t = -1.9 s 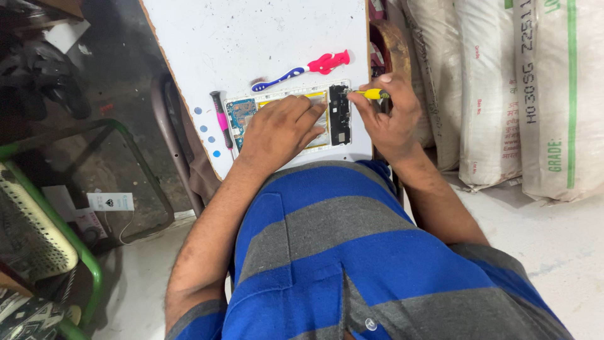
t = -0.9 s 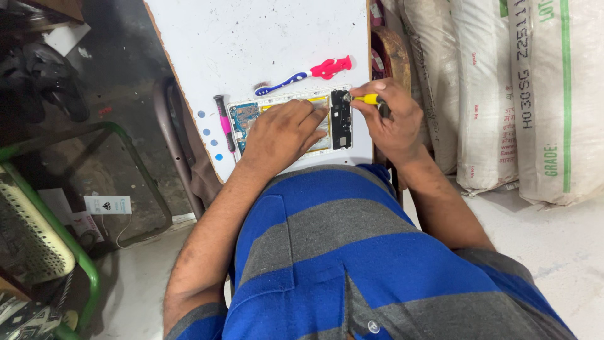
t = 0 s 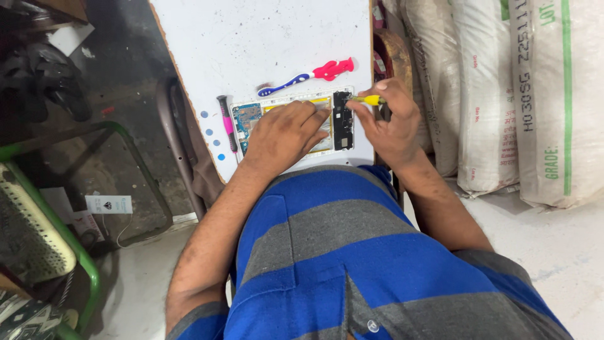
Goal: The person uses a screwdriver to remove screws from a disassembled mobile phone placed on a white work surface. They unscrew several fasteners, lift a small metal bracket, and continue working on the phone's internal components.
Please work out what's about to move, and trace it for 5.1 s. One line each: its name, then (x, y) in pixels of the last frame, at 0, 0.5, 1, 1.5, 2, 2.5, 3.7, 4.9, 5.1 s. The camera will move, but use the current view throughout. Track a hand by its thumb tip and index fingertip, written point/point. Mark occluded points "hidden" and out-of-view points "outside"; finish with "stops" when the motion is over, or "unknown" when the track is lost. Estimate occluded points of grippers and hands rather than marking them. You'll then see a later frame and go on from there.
yellow and black screwdriver: (372, 100) (370, 99) (368, 102) (365, 104) (364, 120) (373, 114) hidden hidden hidden
left hand: (326, 136)/(324, 114) (326, 137)/(325, 112) (326, 138)/(325, 115) (326, 137)/(326, 114) (327, 146)/(324, 122) (331, 149)/(328, 127) (340, 152)/(338, 128) (324, 142)/(323, 134) (322, 136)/(319, 127)
right hand: (349, 101)/(377, 85) (354, 104)/(376, 88) (358, 100)/(374, 90) (355, 103)/(369, 92) (347, 116)/(369, 109) (374, 124)/(369, 110) (379, 120)/(363, 107) (374, 131)/(359, 123) (373, 130)/(362, 125)

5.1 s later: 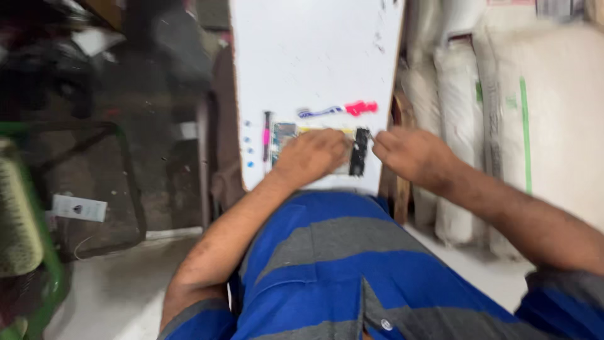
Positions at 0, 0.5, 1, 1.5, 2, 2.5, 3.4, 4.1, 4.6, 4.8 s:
yellow and black screwdriver: hidden (378, 139) (386, 140) (379, 138) (376, 136) (398, 141) (415, 136) (408, 136) (390, 179) (385, 189)
left hand: (343, 157)/(341, 150) (346, 155)/(344, 143) (341, 148)/(339, 145) (341, 150)/(335, 147) (342, 150)/(336, 147) (342, 151)/(336, 147) (343, 158)/(359, 133) (353, 157)/(362, 139) (365, 170)/(370, 146) (360, 179)/(364, 166)
right hand: (391, 159)/(383, 152) (384, 154)/(387, 148) (395, 152)/(380, 141) (392, 153)/(385, 148) (380, 145)/(386, 146) (381, 143)/(387, 135) (421, 133)/(420, 121) (414, 142)/(412, 129) (395, 178)/(386, 171) (391, 185)/(379, 179)

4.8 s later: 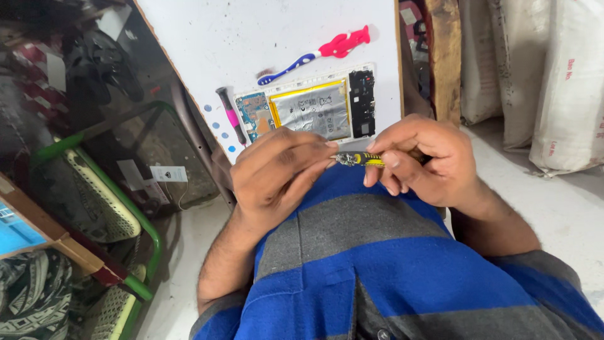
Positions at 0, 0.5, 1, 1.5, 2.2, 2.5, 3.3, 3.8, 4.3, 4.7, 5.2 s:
yellow and black screwdriver: (382, 160) (399, 155) (399, 155) (391, 161) (377, 177) (380, 183) (389, 199) (391, 209) (394, 198) (393, 189) (381, 195)
left hand: (330, 162)/(326, 147) (328, 176)/(319, 160) (339, 188)/(321, 168) (341, 179)/(328, 165) (341, 176)/(329, 167) (337, 188)/(329, 171) (339, 192)/(318, 200) (341, 205)/(318, 186) (340, 201)/(323, 189) (341, 198)/(324, 179) (333, 192)/(324, 180)
right hand: (389, 154)/(375, 145) (429, 176)/(446, 114) (405, 163)/(445, 121) (399, 163)/(430, 125) (375, 181)/(423, 170) (377, 183)/(428, 173) (387, 217)/(435, 206) (428, 241)/(439, 227) (401, 193)/(452, 188) (416, 192)/(450, 168) (373, 200)/(422, 197)

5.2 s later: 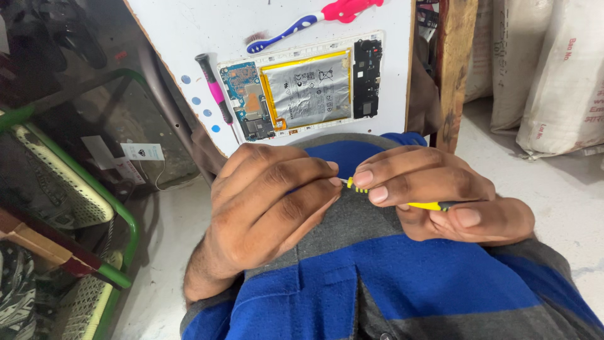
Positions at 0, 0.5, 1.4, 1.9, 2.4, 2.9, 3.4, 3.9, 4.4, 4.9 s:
yellow and black screwdriver: (399, 198) (403, 197) (407, 200) (402, 165) (403, 152) (401, 146) (401, 146) (403, 145) (406, 150) (390, 179)
left hand: (342, 194)/(335, 183) (339, 195)/(330, 180) (335, 204)/(327, 188) (335, 202)/(322, 184) (337, 199)/(322, 183) (338, 193)/(318, 176) (335, 190)/(320, 177) (336, 187)/(319, 173) (339, 182)/(324, 171) (331, 173)/(323, 163)
right hand: (384, 200)/(459, 209) (385, 191)/(463, 199) (402, 206)/(464, 208) (407, 167)/(458, 120) (412, 159)/(449, 93) (414, 148)/(445, 82) (412, 153)/(442, 98) (409, 148)/(442, 101) (413, 152)/(449, 112) (387, 184)/(418, 170)

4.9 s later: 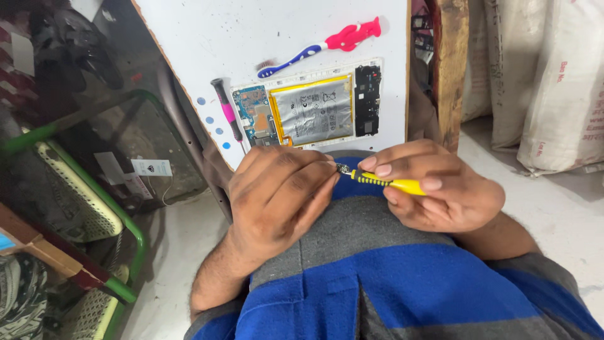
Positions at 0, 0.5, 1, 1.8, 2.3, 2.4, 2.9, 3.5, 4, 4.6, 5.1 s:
yellow and black screwdriver: (390, 183) (389, 184) (394, 183) (406, 187) (408, 182) (408, 181) (399, 180) (400, 175) (400, 172) (397, 174) (406, 163)
left hand: (335, 178)/(328, 167) (333, 180)/(322, 172) (334, 190)/(324, 179) (330, 192)/(322, 184) (333, 208)/(325, 191) (334, 209)/(324, 191) (333, 200)/(322, 188) (324, 194)/(322, 183) (334, 194)/(313, 184) (330, 176)/(322, 167) (331, 179)/(320, 172)
right hand: (388, 189)/(414, 173) (390, 183)/(416, 161) (401, 183)/(426, 162) (421, 188)/(455, 165) (427, 181)/(464, 145) (426, 181)/(467, 142) (401, 178)/(442, 153) (407, 170)/(448, 136) (412, 176)/(451, 138) (407, 179)/(437, 153) (412, 166)/(456, 129)

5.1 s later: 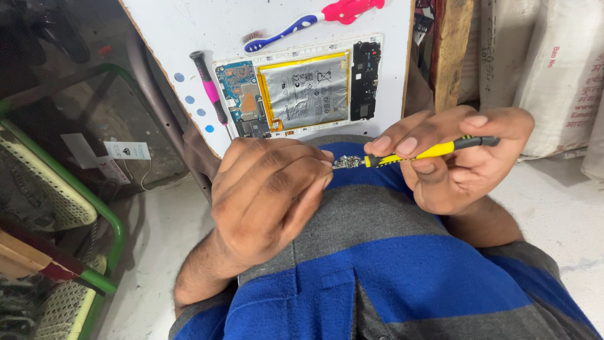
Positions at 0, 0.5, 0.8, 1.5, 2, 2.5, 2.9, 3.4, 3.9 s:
yellow and black screwdriver: (412, 155) (410, 157) (410, 158) (411, 151) (435, 153) (442, 165) (439, 172) (426, 183) (429, 181)
left hand: (332, 172)/(322, 166) (336, 186)/(323, 178) (341, 187)/(328, 180) (342, 182)/(342, 182) (320, 174)/(313, 164) (326, 182)/(307, 174) (307, 174)/(256, 174) (314, 179)/(266, 183) (319, 181)/(271, 187)
right hand: (417, 159)/(468, 119) (418, 163)/(469, 125) (418, 161)/(469, 126) (417, 155)/(466, 122) (453, 157)/(520, 110) (465, 170)/(533, 132) (437, 169)/(539, 143) (484, 184)/(422, 180) (464, 189)/(425, 173)

